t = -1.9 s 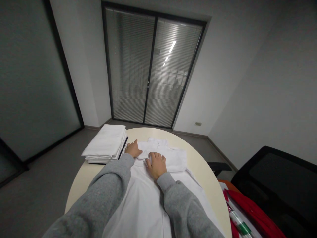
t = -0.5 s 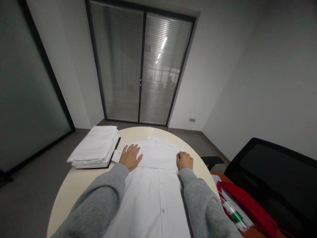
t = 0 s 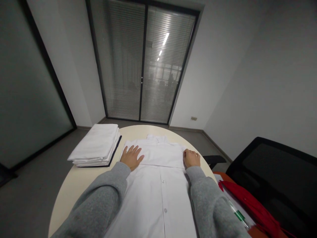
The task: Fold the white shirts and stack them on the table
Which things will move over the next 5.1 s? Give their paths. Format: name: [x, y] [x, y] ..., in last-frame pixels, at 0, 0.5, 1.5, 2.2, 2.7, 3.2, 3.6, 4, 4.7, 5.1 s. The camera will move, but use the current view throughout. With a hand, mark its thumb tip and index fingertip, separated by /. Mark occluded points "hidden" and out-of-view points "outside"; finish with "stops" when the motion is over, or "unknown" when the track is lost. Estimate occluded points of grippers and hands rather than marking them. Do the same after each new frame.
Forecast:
white button-up shirt: [155, 185] [154, 184] [153, 184] [153, 174] [153, 175] [155, 173] [155, 174] [156, 175] [159, 185] [160, 206]
left hand: [143, 156]/[142, 149] [141, 155]/[140, 148] [141, 144]/[138, 142] [149, 139]/[147, 140] [150, 137]/[150, 135] [150, 137]/[151, 137] [151, 139]/[150, 140] [151, 140]/[150, 138] [149, 139]/[146, 138] [138, 175]/[141, 178]
right hand: [186, 153]/[185, 153] [173, 156]/[174, 150] [175, 151]/[179, 146] [167, 142]/[169, 141] [167, 142]/[168, 141] unknown

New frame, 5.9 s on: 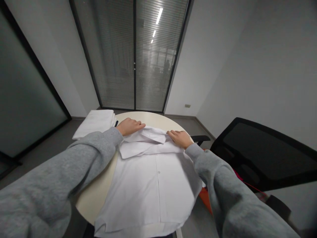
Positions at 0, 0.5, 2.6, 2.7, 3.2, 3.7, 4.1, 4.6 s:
white button-up shirt: [152, 175] [150, 148] [154, 146] stops
left hand: [137, 126]/[141, 128] [141, 108]/[144, 109] [127, 130]/[124, 128] [127, 132]/[124, 128] [125, 137]/[124, 130] [130, 136]/[131, 133] [141, 135]/[138, 129] [141, 130]/[138, 123]
right hand: [171, 136]/[168, 134] [169, 116]/[166, 114] [180, 136]/[181, 137] [180, 140]/[181, 140] [182, 145]/[182, 141] [182, 145]/[181, 141] [165, 137]/[169, 131] [166, 135]/[171, 129]

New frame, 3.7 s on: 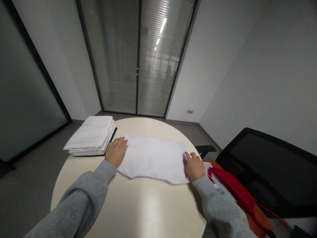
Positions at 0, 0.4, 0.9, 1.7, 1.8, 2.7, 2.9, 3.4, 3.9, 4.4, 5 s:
left hand: [128, 147]/[130, 143] [140, 145]/[138, 138] [140, 140]/[138, 132] [137, 151]/[135, 142] [140, 164]/[140, 150] [131, 154]/[124, 145] [138, 146]/[135, 138] [132, 142]/[129, 137] [136, 185]/[141, 166] [140, 146]/[141, 143] [115, 173]/[122, 173]
right hand: [186, 159]/[185, 155] [167, 148]/[171, 141] [169, 147]/[174, 139] [164, 156]/[168, 148] [164, 157]/[168, 148] [166, 163]/[170, 154] [166, 163]/[170, 154] [175, 162]/[182, 156] [174, 165]/[176, 157] [175, 161]/[170, 153] [185, 183]/[176, 176]

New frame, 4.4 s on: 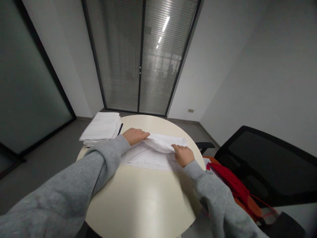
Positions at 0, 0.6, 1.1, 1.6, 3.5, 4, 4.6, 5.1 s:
white button-up shirt: [156, 151] [156, 151] [157, 150] [157, 152] [151, 156] [153, 153] [170, 161] [166, 160]
left hand: [147, 139]/[147, 137] [125, 162]/[130, 162] [151, 155]/[150, 155] [140, 153]/[143, 145] [133, 143]/[130, 142] [145, 128]/[141, 130] [177, 142]/[169, 138] [165, 145]/[164, 138]
right hand: [177, 153]/[172, 146] [186, 171]/[178, 166] [168, 159]/[167, 158] [176, 160]/[172, 155] [163, 152]/[166, 142] [152, 159]/[153, 149] [185, 148]/[186, 146] [186, 161]/[184, 152]

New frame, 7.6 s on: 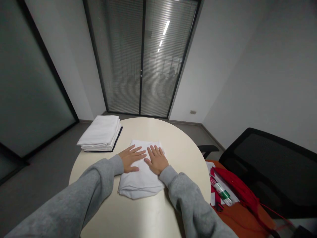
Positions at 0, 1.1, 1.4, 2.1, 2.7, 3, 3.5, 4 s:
white button-up shirt: [143, 170] [146, 166] [147, 165] [146, 170] [145, 152] [139, 157] [140, 159] [146, 152]
left hand: [141, 170]/[147, 156] [145, 183]/[148, 166] [144, 193]/[147, 172] [138, 149]/[138, 147] [140, 142]/[141, 135] [146, 172]/[149, 163] [133, 150]/[133, 144] [142, 156]/[146, 153]
right hand: [146, 159]/[148, 148] [148, 163]/[151, 151] [143, 180]/[142, 165] [156, 155]/[152, 142] [157, 142]/[154, 139] [151, 154]/[149, 154] [152, 166]/[145, 160] [155, 140]/[153, 140]

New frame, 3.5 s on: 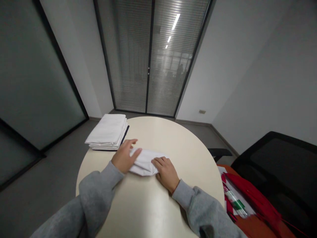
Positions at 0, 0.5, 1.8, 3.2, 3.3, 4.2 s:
white button-up shirt: [146, 162] [152, 154] [150, 160] [145, 160] [143, 161] [140, 161]
left hand: [139, 152]/[139, 146] [148, 158]/[153, 155] [140, 160]/[142, 147] [139, 159]/[142, 149] [135, 161]/[139, 151] [123, 170]/[125, 167]
right hand: [158, 169]/[152, 163] [163, 142]/[160, 141] [163, 168]/[158, 169] [149, 157]/[150, 147] stops

